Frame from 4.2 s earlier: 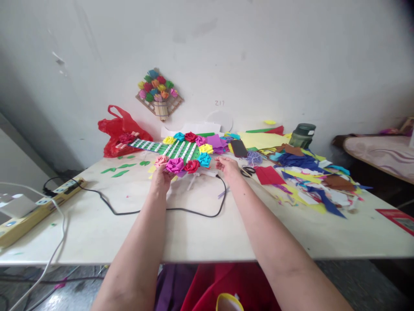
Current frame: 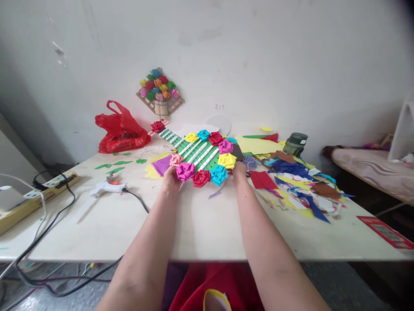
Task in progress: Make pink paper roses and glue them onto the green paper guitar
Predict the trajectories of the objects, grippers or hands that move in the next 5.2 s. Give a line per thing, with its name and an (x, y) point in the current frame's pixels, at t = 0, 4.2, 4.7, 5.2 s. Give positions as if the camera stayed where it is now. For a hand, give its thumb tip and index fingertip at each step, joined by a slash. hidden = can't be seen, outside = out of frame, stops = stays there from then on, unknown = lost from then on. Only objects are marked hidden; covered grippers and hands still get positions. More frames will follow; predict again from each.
left hand: (179, 167)/(178, 160) (111, 167)/(106, 164) (56, 84)/(65, 91) (79, 114)/(85, 121)
right hand: (229, 161)/(225, 161) (149, 173)/(152, 176) (143, 171)/(146, 174) (146, 173)/(149, 177)

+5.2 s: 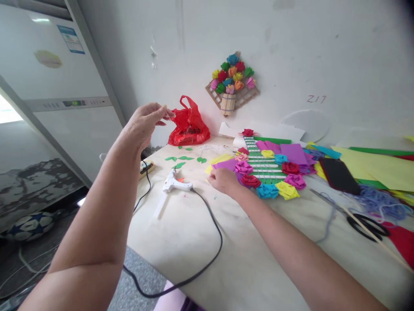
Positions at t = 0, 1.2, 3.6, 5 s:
left hand: (167, 108)/(170, 117) (175, 160)/(175, 159) (188, 141)/(190, 145) (277, 161)/(276, 155)
right hand: (211, 178)/(211, 181) (198, 178)/(198, 177) (208, 173)/(205, 173) (283, 168)/(277, 167)

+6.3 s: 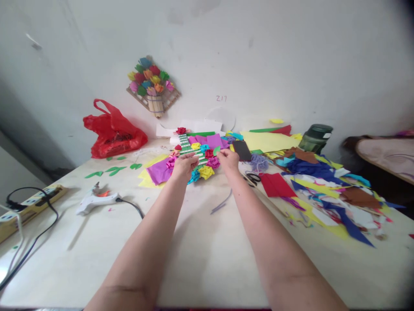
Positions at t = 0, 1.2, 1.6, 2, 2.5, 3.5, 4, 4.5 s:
green paper leaf: (217, 151) (214, 159) (218, 157) (225, 161) (219, 172) (216, 171) stops
left hand: (199, 158)/(195, 154) (221, 165)/(216, 171) (226, 172)/(218, 181) (225, 182)/(225, 186) (212, 183)/(210, 177) (201, 171)/(205, 168) stops
right hand: (217, 152)/(216, 155) (217, 160)/(220, 162) (216, 156)/(221, 160) (223, 162)/(226, 161) (222, 171)/(221, 170) (216, 169)/(216, 170) stops

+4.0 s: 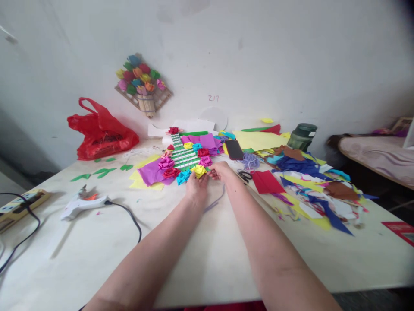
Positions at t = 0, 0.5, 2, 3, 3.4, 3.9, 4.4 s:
right hand: (208, 168)/(208, 169) (208, 169)/(208, 170) (208, 169)/(207, 170) (212, 158)/(211, 166) (213, 156)/(210, 166) (218, 152)/(210, 165) (220, 154)/(211, 163)

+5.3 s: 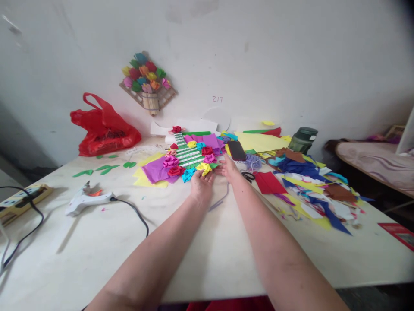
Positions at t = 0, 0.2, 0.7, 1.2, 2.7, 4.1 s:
green paper leaf: (214, 166) (214, 165) (213, 160) (214, 158) (213, 157) (211, 165)
left hand: (204, 171)/(203, 168) (204, 172)/(203, 167) (207, 176)/(200, 162) (204, 173)/(202, 165) (204, 178)/(197, 162) (209, 180)/(204, 174)
right hand: (225, 153)/(218, 160) (225, 154)/(216, 160) (220, 162)/(215, 159) (218, 165)/(212, 158) (240, 158)/(240, 158) (211, 175)/(208, 165)

